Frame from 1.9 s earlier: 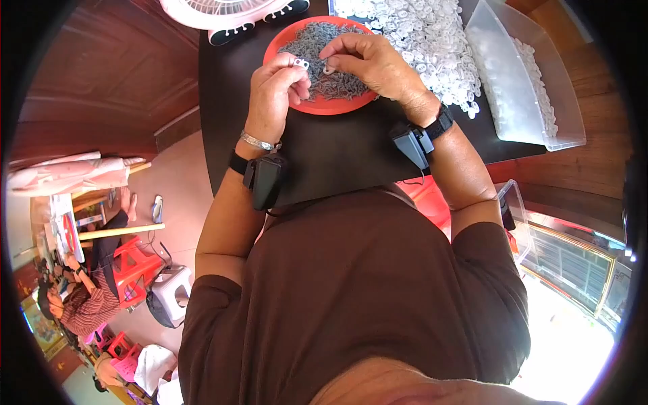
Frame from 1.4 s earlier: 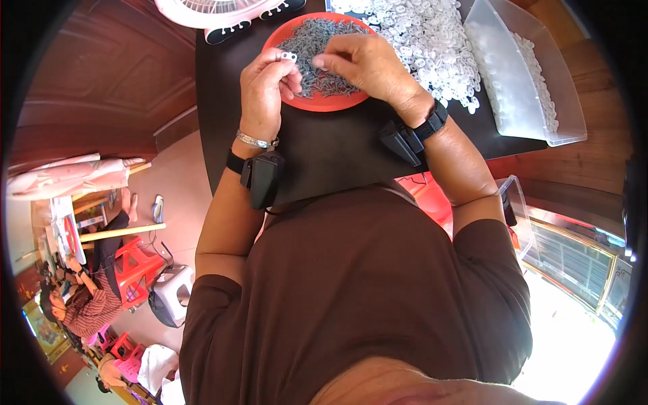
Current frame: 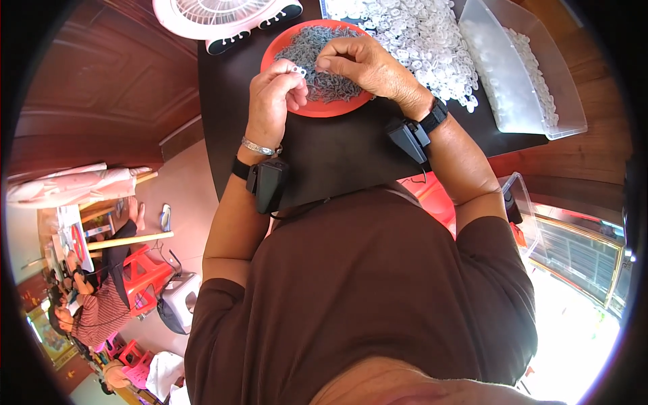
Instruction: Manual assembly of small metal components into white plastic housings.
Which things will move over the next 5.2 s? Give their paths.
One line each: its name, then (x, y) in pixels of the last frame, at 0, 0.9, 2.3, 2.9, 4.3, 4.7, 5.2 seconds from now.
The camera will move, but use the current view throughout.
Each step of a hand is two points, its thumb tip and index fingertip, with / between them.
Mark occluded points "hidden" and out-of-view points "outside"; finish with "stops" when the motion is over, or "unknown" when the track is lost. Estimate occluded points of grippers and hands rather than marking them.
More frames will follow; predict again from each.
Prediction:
white plastic housing: (300, 71) (310, 77) (317, 84) (316, 76) (313, 72) stops
small grey metal pin: (315, 67) (315, 74) (320, 81) (320, 74) hidden hidden hidden
left hand: (295, 74)/(299, 85) (305, 78)/(309, 90) (314, 85)/(313, 101) (314, 79)/(318, 87) (315, 76)/(313, 72) (311, 76)/(308, 79) (316, 82)/(318, 94)
right hand: (322, 65)/(320, 68) (323, 73)/(321, 73) (325, 79)/(329, 82) (325, 70)/(324, 73) (320, 64)/(313, 67) (318, 69)/(312, 66) (317, 73)/(311, 69)

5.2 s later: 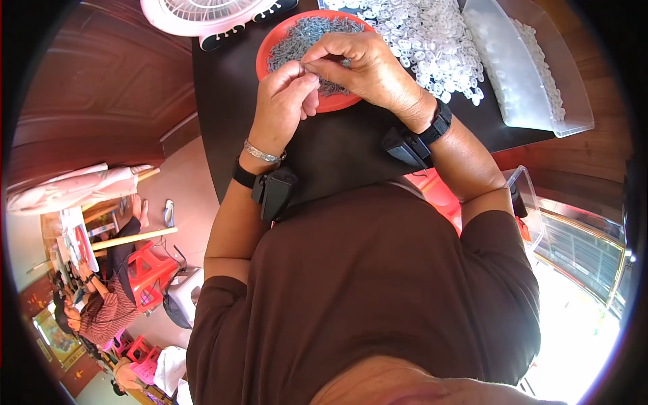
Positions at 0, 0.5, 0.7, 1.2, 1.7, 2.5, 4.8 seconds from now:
left hand: (313, 76)/(316, 88) (302, 71)/(313, 80) (301, 70)/(313, 79) (306, 72)/(314, 87) (308, 71)/(315, 85) (314, 71)/(318, 86) (285, 37)/(289, 53)
right hand: (314, 66)/(308, 63) (323, 56)/(323, 53) (320, 60)/(319, 59) (316, 62)/(313, 63) (316, 59)/(314, 63) (322, 54)/(322, 62) (435, 120)/(422, 112)

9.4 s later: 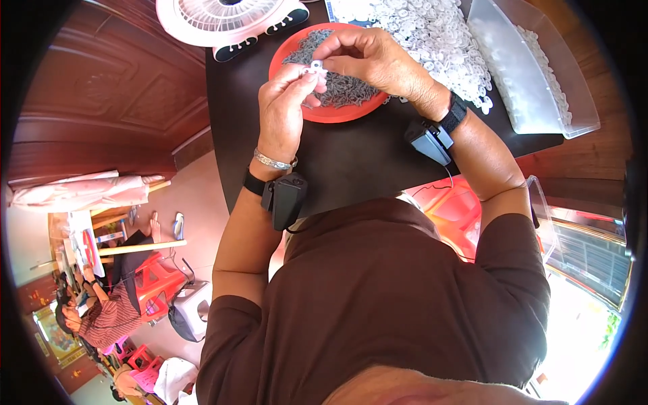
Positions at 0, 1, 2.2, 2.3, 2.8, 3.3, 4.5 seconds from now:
left hand: (305, 71)/(320, 75) (307, 76)/(319, 81) (315, 78)/(322, 88) (316, 78)/(322, 89) (311, 78)/(323, 83) (306, 78)/(319, 77) (303, 74)/(317, 78)
right hand: (328, 65)/(318, 58) (326, 66)/(319, 60) (332, 62)/(319, 55) (330, 64)/(320, 56) (323, 75)/(314, 64) (322, 85)/(314, 67) (315, 90)/(309, 70)

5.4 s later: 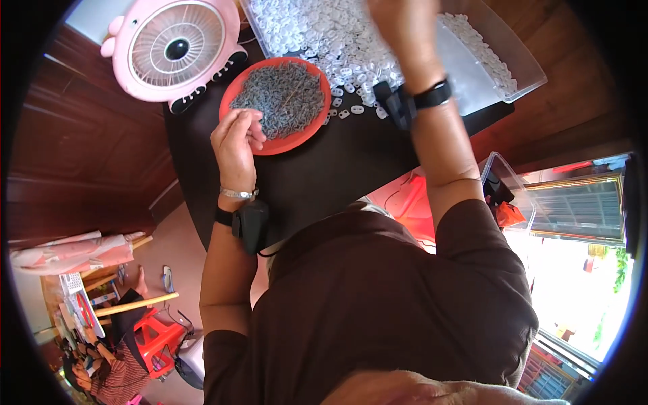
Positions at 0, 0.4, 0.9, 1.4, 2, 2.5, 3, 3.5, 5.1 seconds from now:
white plastic housing: hidden hidden hidden (315, 111) (284, 118) (258, 107) (248, 110) stops
left hand: (245, 112)/(259, 115) (252, 116)/(263, 114) (269, 118)/(278, 111) (261, 117)/(269, 118) (273, 113)/(279, 119) (254, 106)/(262, 112) (249, 110)/(254, 118) (240, 109)/(246, 116) (240, 112)/(249, 113)
right hand: outside (335, 55)/(333, 50) (340, 112)/(341, 102) (321, 110)/(318, 102) (291, 114)/(291, 106) (261, 100)/(255, 97) (281, 115)/(273, 107) (277, 121)/(275, 114) (254, 109)/(259, 111)

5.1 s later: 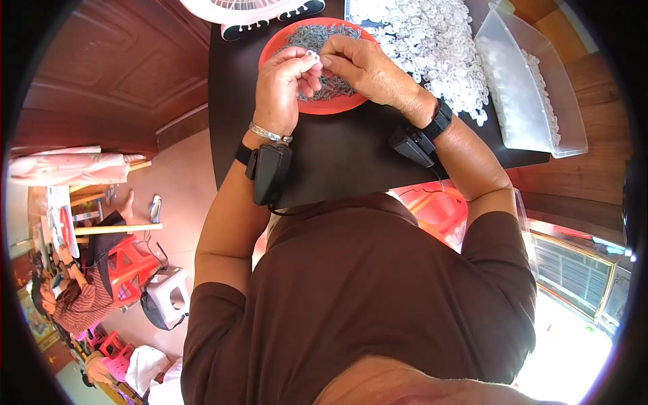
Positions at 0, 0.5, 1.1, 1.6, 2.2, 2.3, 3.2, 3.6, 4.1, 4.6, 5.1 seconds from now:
white plastic housing: (313, 57) (298, 49) (299, 50) (315, 59) (319, 59) (319, 59) (303, 54) (307, 53) (314, 54) stops
white plastic housing: (382, 98) (382, 98) (382, 98) (382, 98) (382, 98) (382, 98) (382, 98) (385, 88) (390, 75) (323, 51) (328, 49)
left hand: (309, 58)/(318, 63) (295, 49)/(305, 54) (295, 49)/(306, 54) (311, 57)/(318, 64) (319, 60)/(324, 69) (318, 62)/(324, 70) (304, 53)/(310, 62) (304, 51)/(311, 58) (311, 53)/(318, 60) (311, 53)/(324, 61) (306, 53)/(317, 61)
right hand: (324, 60)/(327, 65) (328, 87)/(326, 79) (329, 55)/(336, 63) (334, 58)/(333, 55) (331, 54)/(329, 52) (331, 54)/(328, 54) (344, 31)/(352, 37) (381, 96)/(383, 86) (388, 70)/(388, 71) (335, 51)/(322, 42) (336, 46)/(323, 41)

